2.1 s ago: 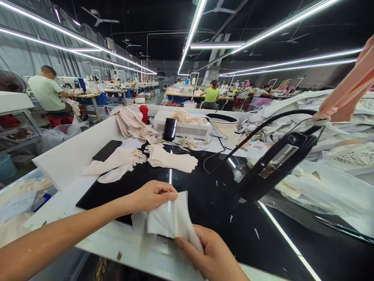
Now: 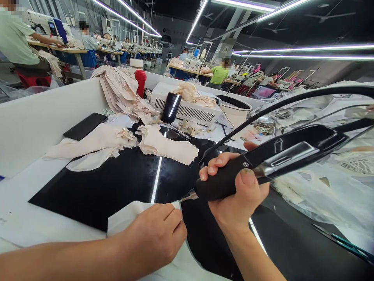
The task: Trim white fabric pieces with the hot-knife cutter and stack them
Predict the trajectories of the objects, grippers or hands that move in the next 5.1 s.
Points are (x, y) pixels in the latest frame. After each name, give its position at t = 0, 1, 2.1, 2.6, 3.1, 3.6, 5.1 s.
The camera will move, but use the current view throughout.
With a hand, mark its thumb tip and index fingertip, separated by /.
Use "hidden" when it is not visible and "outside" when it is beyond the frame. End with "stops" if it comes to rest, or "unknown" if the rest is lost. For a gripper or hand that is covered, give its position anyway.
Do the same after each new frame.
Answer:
white fabric piece: (137, 215) (135, 213) (133, 215) (132, 215) (132, 214) (132, 215) (129, 201)
black hot-knife cutter: (266, 162) (266, 169) (265, 168) (278, 167) (264, 170) (262, 171) (347, 218)
left hand: (171, 221)/(174, 234) (168, 224)/(172, 237) (171, 222)/(177, 222) (172, 222)/(177, 219) (173, 222)/(179, 218) (173, 220)/(179, 217) (174, 211)/(178, 213)
right hand: (239, 162)/(242, 153) (246, 168)/(243, 152) (235, 168)/(238, 154) (247, 168)/(247, 154) (233, 170)/(237, 154) (226, 169)/(235, 155) (295, 214)/(292, 186)

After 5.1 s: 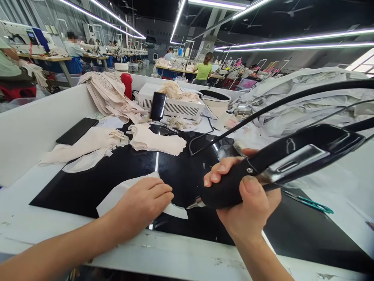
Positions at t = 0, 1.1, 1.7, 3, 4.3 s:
white fabric piece: (126, 193) (130, 191) (130, 191) (134, 194) (133, 194)
black hot-knife cutter: (275, 168) (275, 175) (268, 174) (291, 189) (271, 184)
left hand: (166, 196)/(171, 198) (178, 224)/(179, 215) (178, 224)/(178, 216) (165, 218)/(172, 226) (167, 220)/(173, 226)
right hand: (240, 171)/(244, 154) (232, 179)/(239, 160) (228, 175)/(237, 160) (238, 189)/(249, 170) (230, 181)/(239, 166)

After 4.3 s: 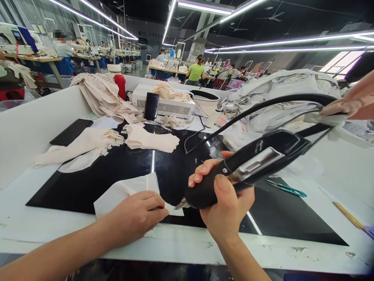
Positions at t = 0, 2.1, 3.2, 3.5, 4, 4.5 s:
white fabric piece: (130, 190) hidden (142, 206) stops
black hot-knife cutter: (245, 168) (232, 149) (228, 152) (226, 152) (223, 158) (222, 161)
right hand: (213, 169)/(221, 156) (205, 156)/(217, 158) (202, 154)/(211, 154) (199, 156)/(209, 156) (197, 161)/(204, 158) (194, 165)/(201, 162)

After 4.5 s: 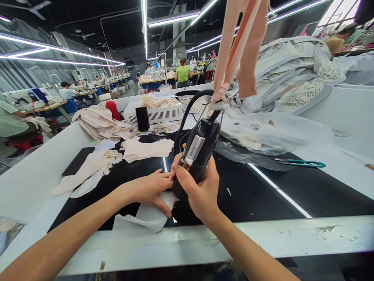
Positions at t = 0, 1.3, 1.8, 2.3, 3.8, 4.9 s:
white fabric piece: (147, 219) hidden hidden (164, 207) (162, 213) (162, 212)
black hot-knife cutter: (197, 154) hidden hidden (200, 157) (184, 137) (182, 139)

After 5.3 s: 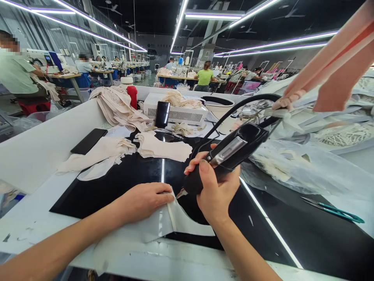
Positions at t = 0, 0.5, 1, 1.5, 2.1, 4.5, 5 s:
white fabric piece: (169, 219) (173, 223) (170, 224) (172, 226) (146, 208) (160, 216) (165, 178)
black hot-knife cutter: (225, 156) (244, 163) (233, 163) (238, 169) (304, 200) hidden (270, 150)
left hand: (164, 198)/(172, 202) (169, 206)/(175, 210) (166, 210)/(176, 213) (167, 211)/(176, 215) (180, 223)/(186, 227) (179, 194)/(176, 199) (173, 153)/(173, 148)
right hand: (197, 157)/(209, 154) (210, 163)/(221, 160) (200, 165)/(213, 161) (205, 170)/(218, 168) (252, 200)/(262, 181) unknown

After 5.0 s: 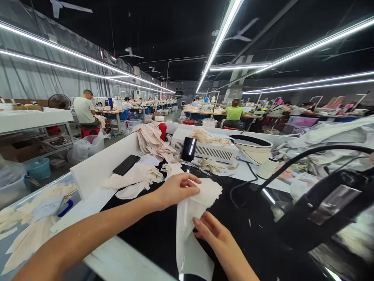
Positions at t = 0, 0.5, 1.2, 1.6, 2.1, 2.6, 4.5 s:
white fabric piece: (193, 215) (190, 180) (191, 184) (188, 181) (192, 183) stops
white fabric piece: hidden hidden hidden hidden (139, 175) (140, 176) (163, 229)
right hand: (193, 215)/(189, 217) (207, 175)/(206, 178) (209, 180)/(205, 178) (208, 184)/(202, 180) (188, 197)/(183, 197) (181, 209)/(175, 212) (163, 235)/(169, 244)

